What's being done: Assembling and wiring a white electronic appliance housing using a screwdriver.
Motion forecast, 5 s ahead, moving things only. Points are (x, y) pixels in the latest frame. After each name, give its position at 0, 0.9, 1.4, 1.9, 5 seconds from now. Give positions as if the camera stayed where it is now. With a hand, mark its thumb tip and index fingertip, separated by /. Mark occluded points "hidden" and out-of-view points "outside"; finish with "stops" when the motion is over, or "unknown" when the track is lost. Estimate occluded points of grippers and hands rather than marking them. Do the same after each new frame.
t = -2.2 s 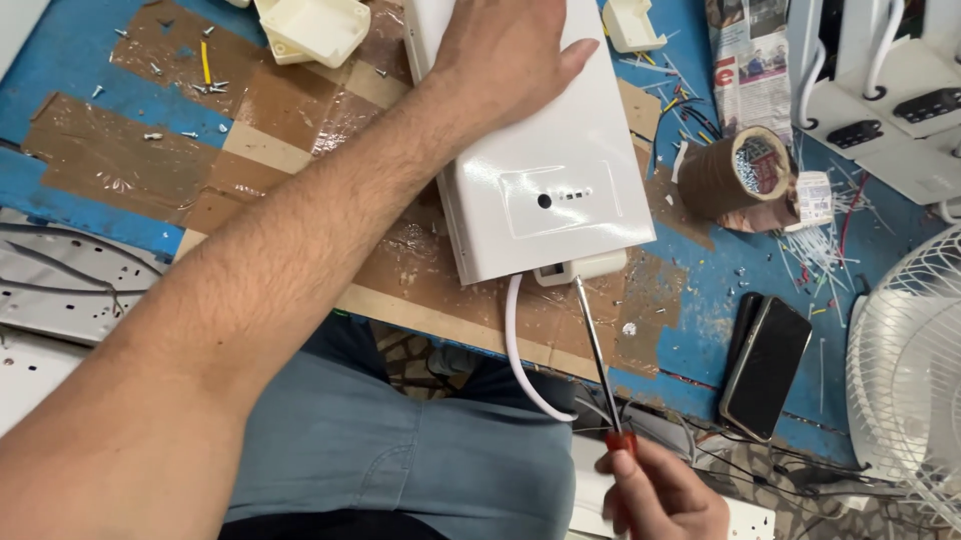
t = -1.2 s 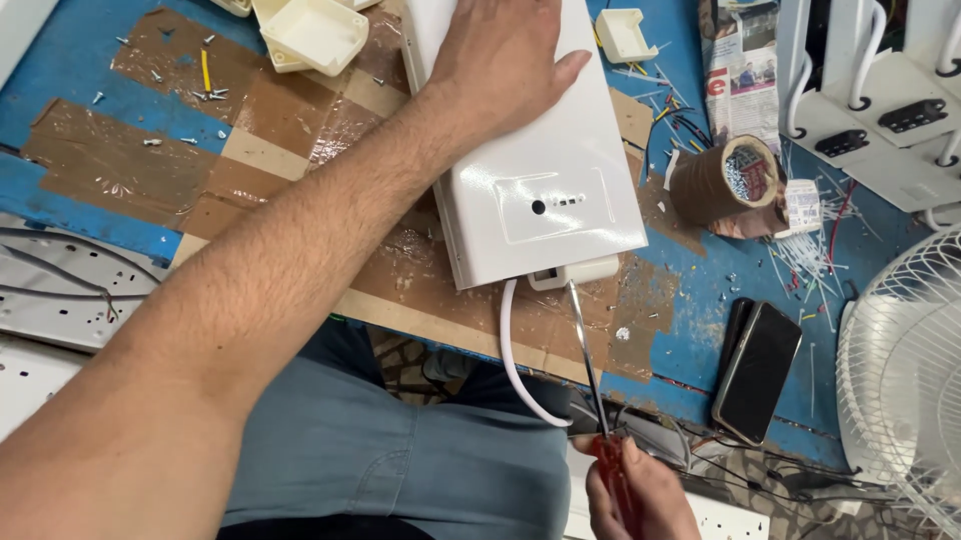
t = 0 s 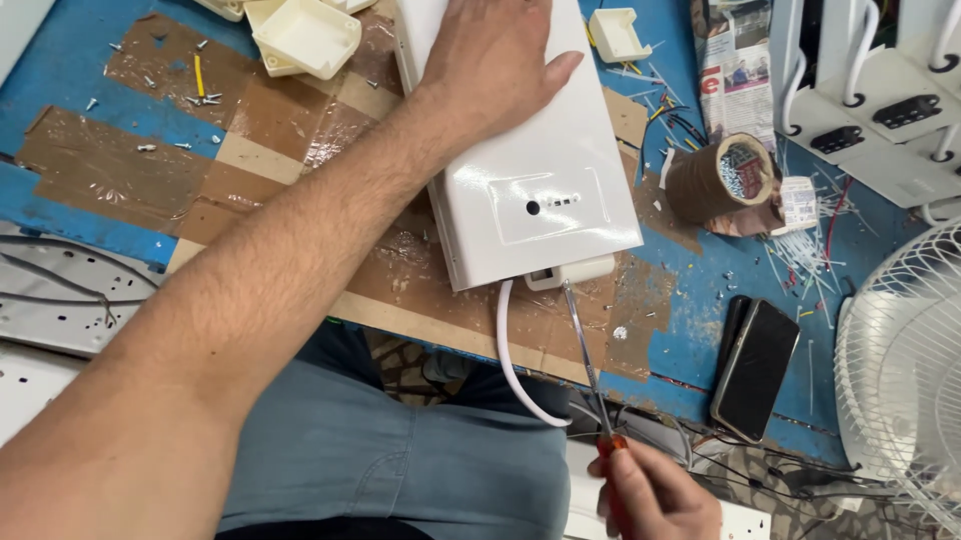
red-handled screwdriver: (604, 415) (604, 418) (602, 416) (593, 415) (625, 410)
left hand: (572, 57)/(537, 6) (571, 56)/(537, 4) (576, 57)/outside (574, 59)/outside unknown
right hand: (623, 448)/(606, 445) (615, 465)/(622, 445) (626, 455)/(611, 450) (617, 457)/(609, 439) (645, 474)/(635, 462)

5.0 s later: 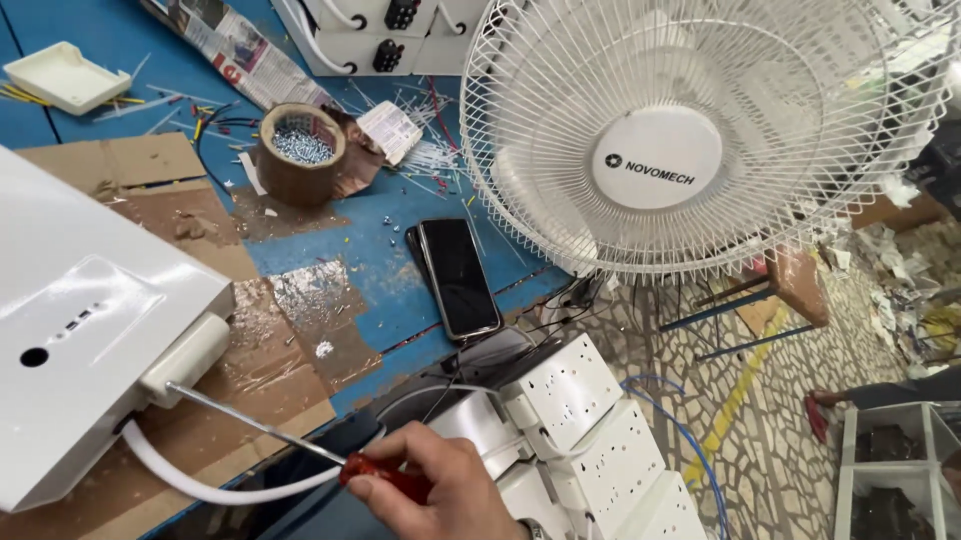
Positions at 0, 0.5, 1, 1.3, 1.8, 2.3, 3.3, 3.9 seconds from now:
red-handled screwdriver: (308, 447) (293, 442) (283, 447) (347, 454) (332, 458) (308, 445) (336, 459) (354, 456)
right hand: (360, 479)/(364, 467) (334, 484)/(346, 440) (335, 507)/(346, 461) (430, 455)/(394, 481) (415, 463)/(378, 481) (375, 506)/(379, 462) (394, 488)/(361, 463) (411, 491)/(405, 449)

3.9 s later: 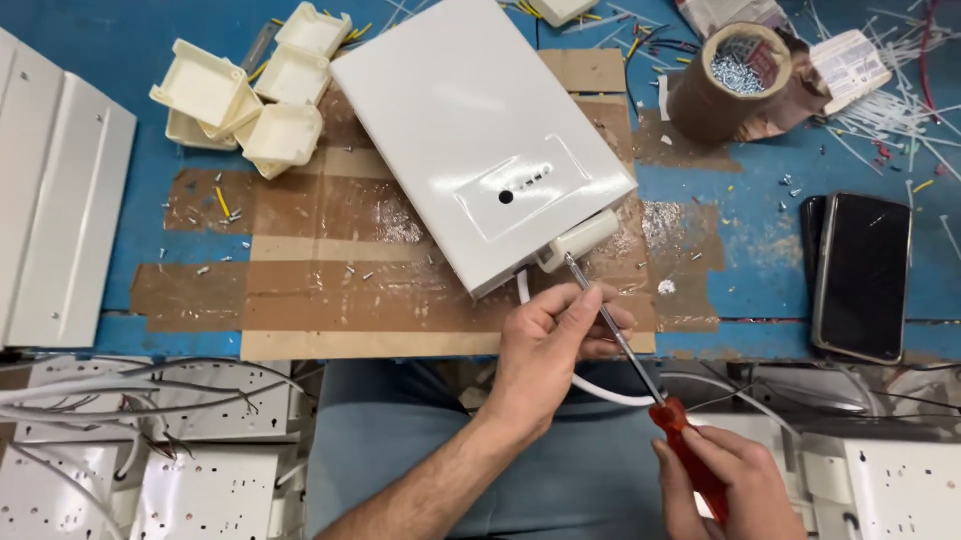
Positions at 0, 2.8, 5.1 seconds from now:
red-handled screwdriver: (650, 388) (600, 361) (531, 395)
left hand: (589, 299)/(616, 308) (467, 401)/(465, 380) unknown
right hand: (677, 452)/(694, 414) (672, 394)/(659, 368) unknown

